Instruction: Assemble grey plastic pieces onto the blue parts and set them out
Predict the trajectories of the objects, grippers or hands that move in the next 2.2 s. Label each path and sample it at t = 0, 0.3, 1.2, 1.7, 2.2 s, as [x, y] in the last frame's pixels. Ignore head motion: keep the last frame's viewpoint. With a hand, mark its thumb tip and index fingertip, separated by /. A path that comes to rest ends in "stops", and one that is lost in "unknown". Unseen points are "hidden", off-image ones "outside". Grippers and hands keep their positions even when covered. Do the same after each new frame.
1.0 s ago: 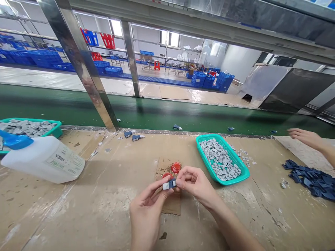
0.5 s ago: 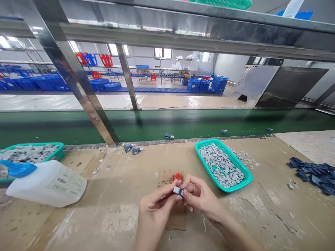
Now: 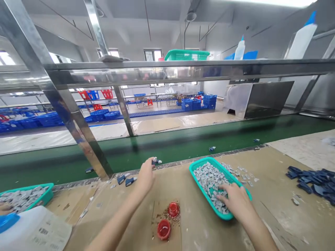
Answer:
blue part with white tip: [154, 160] [145, 152] [117, 173] stops
blue part with white tip: [158, 163] [158, 163] [126, 199] [126, 229] [129, 224]
small grey plastic piece: hidden hidden [194, 198] [175, 209] [172, 208]
left hand: [155, 167]/[157, 161] [149, 154]/[148, 151] [132, 194]/[137, 191] [137, 224]/[140, 217] [140, 227]/[140, 216]
right hand: [218, 193]/[217, 187] [216, 192]/[213, 189] [193, 198]/[196, 201] [173, 207]/[179, 210] [172, 206]/[178, 211]

